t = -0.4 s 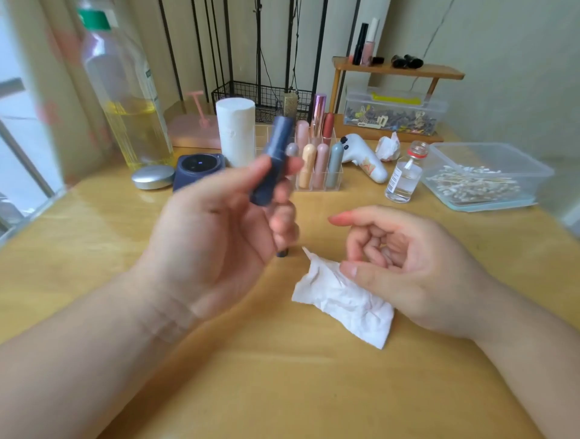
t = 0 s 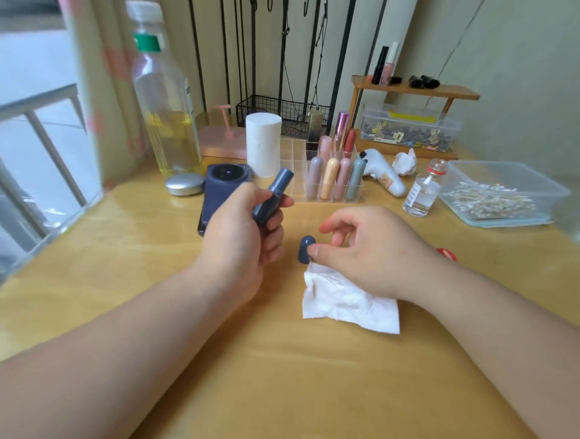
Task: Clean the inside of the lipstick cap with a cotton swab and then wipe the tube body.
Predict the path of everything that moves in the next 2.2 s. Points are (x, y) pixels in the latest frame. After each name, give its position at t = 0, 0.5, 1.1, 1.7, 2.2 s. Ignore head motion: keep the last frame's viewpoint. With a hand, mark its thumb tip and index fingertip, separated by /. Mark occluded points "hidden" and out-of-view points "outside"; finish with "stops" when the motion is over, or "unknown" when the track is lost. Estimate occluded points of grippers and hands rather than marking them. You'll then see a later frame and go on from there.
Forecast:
blue lipstick tube: (273, 196) (316, 205) (312, 217) (313, 222) (308, 182)
blue lipstick cap: (306, 249) (369, 183) (340, 208) (334, 211) (319, 159)
left hand: (267, 197)/(290, 207) (314, 213)/(322, 215) (318, 212)/(323, 223) (328, 220)/(314, 225) (271, 176)/(274, 191)
right hand: (306, 247)/(318, 233) (373, 184)/(371, 170) (347, 209)/(343, 197) (339, 202)/(339, 193) (314, 162)/(318, 148)

